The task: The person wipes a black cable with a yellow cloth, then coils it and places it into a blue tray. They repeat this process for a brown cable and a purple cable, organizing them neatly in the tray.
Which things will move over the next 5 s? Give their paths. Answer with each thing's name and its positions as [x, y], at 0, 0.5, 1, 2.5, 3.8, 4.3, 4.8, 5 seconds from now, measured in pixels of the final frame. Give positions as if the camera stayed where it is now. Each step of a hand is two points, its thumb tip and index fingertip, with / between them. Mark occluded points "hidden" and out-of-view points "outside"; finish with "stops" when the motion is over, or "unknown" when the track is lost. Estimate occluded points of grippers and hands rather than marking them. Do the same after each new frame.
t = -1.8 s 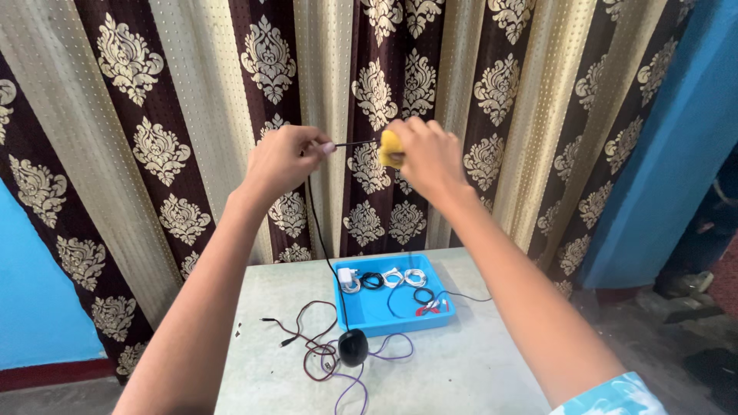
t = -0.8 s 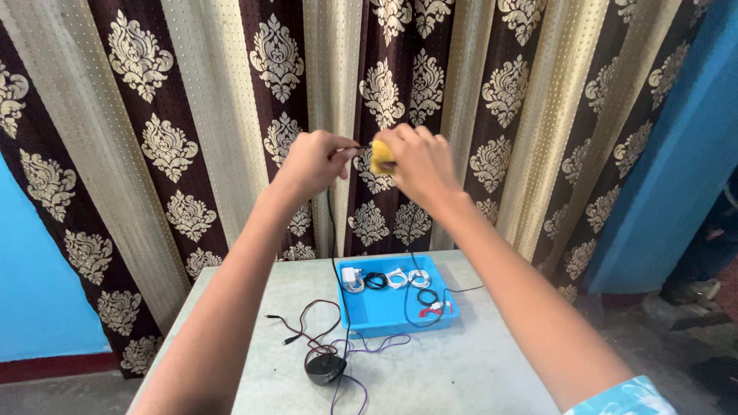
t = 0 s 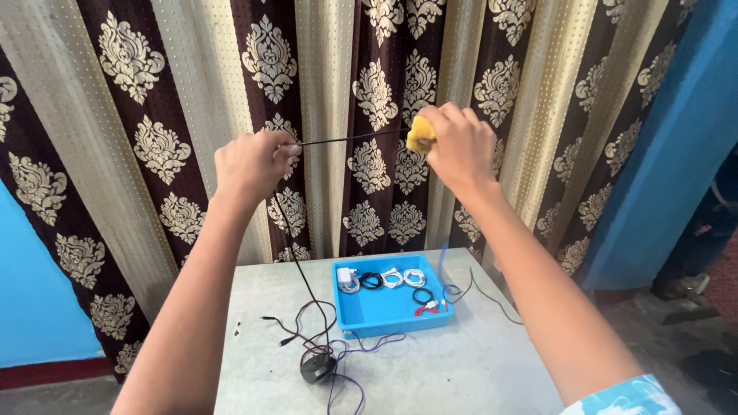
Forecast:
black wired mouse with cable: [318, 368] [309, 385] [309, 383] stops
yellow cloth: [421, 135] [366, 144] [388, 148] [408, 162] [366, 151] [416, 136] [375, 138] [369, 143]
left hand: [293, 151]/[290, 151] [360, 176]/[348, 153] [328, 141]/[329, 135] [294, 156]/[295, 144] [341, 146]/[351, 136] [278, 129]/[278, 137] [360, 156]/[354, 143] [358, 143]/[360, 140]
right hand: [434, 136]/[424, 118] [377, 150]/[366, 130] [403, 157]/[390, 133] [420, 163]/[407, 148] [372, 163]/[366, 130] [417, 150]/[419, 121] [389, 145]/[376, 122] [388, 141]/[369, 123]

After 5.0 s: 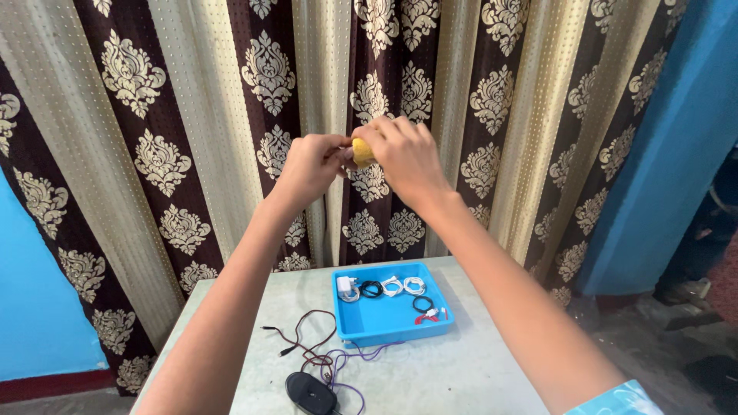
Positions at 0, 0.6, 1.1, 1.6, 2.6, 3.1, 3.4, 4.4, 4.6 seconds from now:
yellow cloth: [363, 151] [355, 167] [396, 159] [375, 155] [381, 158] [383, 159] [419, 152] [382, 150] [375, 143]
left hand: [352, 152]/[354, 149] [347, 159]/[349, 158] [323, 157]/[323, 150] [334, 150]/[333, 145] [325, 157]/[331, 149] [332, 160]/[337, 154] [294, 151]/[296, 145] [331, 156]/[338, 149] [337, 160]/[345, 152]
right hand: [382, 149]/[363, 132] [353, 182]/[356, 152] [398, 170]/[403, 147] [388, 166]/[381, 140] [396, 169]/[381, 145] [397, 170]/[388, 144] [420, 164]/[420, 140] [391, 168]/[385, 129] [381, 161]/[381, 130]

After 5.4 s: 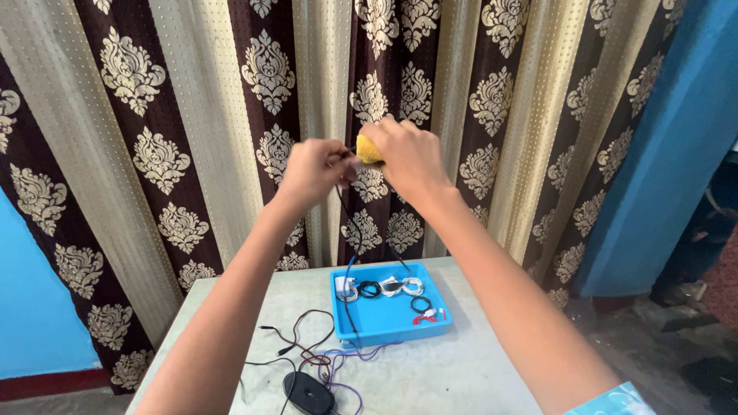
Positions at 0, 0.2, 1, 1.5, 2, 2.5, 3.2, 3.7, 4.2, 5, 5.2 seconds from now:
yellow cloth: [368, 149] [378, 152] [398, 149] [370, 152] [389, 164] [390, 154] [370, 162] [378, 163] [387, 165] [414, 201] [444, 226]
left hand: [357, 161]/[352, 160] [340, 144]/[341, 141] [294, 145]/[292, 148] [359, 163]/[351, 155] [325, 159]/[324, 155] [325, 157]/[323, 153] [360, 165]/[357, 159] [333, 153]/[330, 153] [317, 152]/[314, 152] [309, 179]/[305, 179] [305, 193]/[302, 194]
right hand: [379, 166]/[370, 138] [390, 167]/[377, 137] [401, 163]/[402, 136] [379, 168]/[370, 139] [389, 180]/[391, 153] [388, 170]/[394, 146] [378, 175]/[372, 151] [376, 180]/[388, 152] [397, 181]/[391, 147] [427, 211]/[416, 189] [441, 235]/[449, 208]

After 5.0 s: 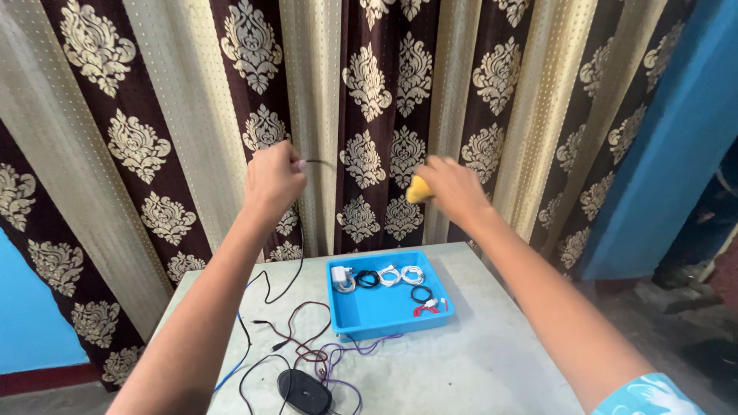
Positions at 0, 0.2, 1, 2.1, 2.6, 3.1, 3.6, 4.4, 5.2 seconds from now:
black wired mouse with cable: [304, 391] [307, 388] [308, 391] [310, 399] [309, 403] [322, 397] [309, 400] [311, 407] outside
yellow cloth: [419, 189] [449, 215] [471, 296] [480, 307] stops
left hand: [302, 165]/[297, 165] [299, 181]/[295, 181] [302, 218]/[298, 220] [361, 166]/[345, 170] [310, 182]/[298, 194] [373, 161]/[367, 164] [311, 183]/[312, 187] [375, 152]/[373, 178] [331, 179]/[327, 198]
right hand: [431, 198]/[420, 175] [446, 223]/[455, 194] [477, 289]/[487, 273] [370, 158]/[371, 169] [487, 152]/[488, 160] [376, 151]/[382, 186] [469, 135]/[459, 152] [367, 172]/[373, 188] [425, 157]/[419, 153]

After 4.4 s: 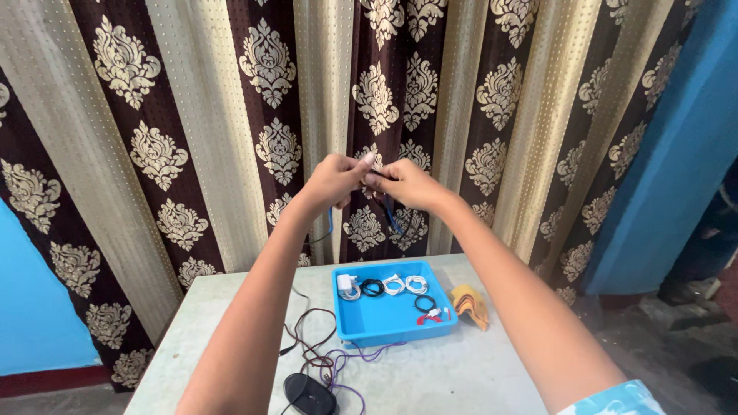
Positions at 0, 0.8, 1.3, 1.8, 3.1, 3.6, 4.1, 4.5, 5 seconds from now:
black wired mouse with cable: [309, 394] [305, 403] [308, 401] [299, 394] [296, 336] [326, 335] [332, 285] [279, 247] [315, 246]
left hand: [372, 161]/[370, 185] [332, 185]/[328, 203] [357, 173]/[332, 199] [300, 178]/[296, 196] [314, 191]/[313, 207] [364, 178]/[355, 189] [343, 184]/[337, 199] [323, 174]/[322, 188] [358, 179]/[346, 190]
right hand: [365, 179]/[371, 194] [419, 166]/[413, 162] [383, 159]/[390, 162] [468, 137]/[466, 152] [435, 156]/[437, 143] [356, 188]/[347, 168] [408, 132]/[407, 130] [419, 143]/[418, 137] [367, 144]/[359, 165]

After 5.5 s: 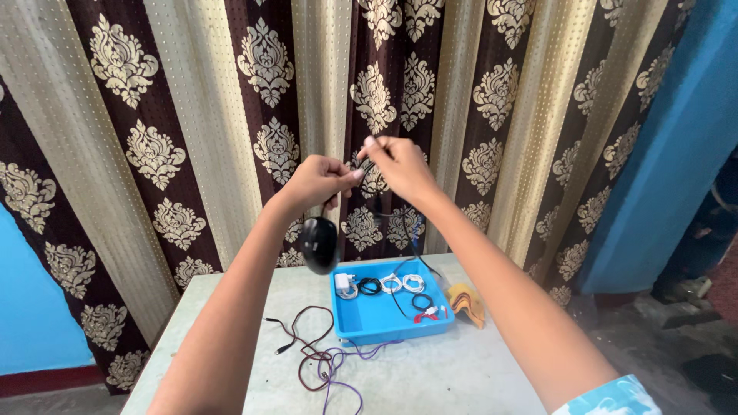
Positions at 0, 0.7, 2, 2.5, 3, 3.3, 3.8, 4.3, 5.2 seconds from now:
black wired mouse with cable: [321, 244] [303, 226] [310, 234] [323, 234] [344, 221] [340, 218] [350, 211] [358, 235] [382, 232]
left hand: [361, 176]/[349, 191] [316, 171]/[308, 189] [337, 186]/[325, 195] [350, 185]/[338, 195] [354, 160]/[350, 178] [357, 151]/[352, 171] [365, 106]/[369, 138] [368, 70]/[380, 123] [364, 40]/[390, 101]
right hand: [368, 142]/[363, 160] [402, 176]/[414, 172] [502, 226]/[508, 205] [426, 207]/[431, 205] [380, 170]/[371, 173] [377, 163]/[374, 165] [387, 95]/[389, 114] [378, 90]/[377, 90] [388, 66]/[428, 72]

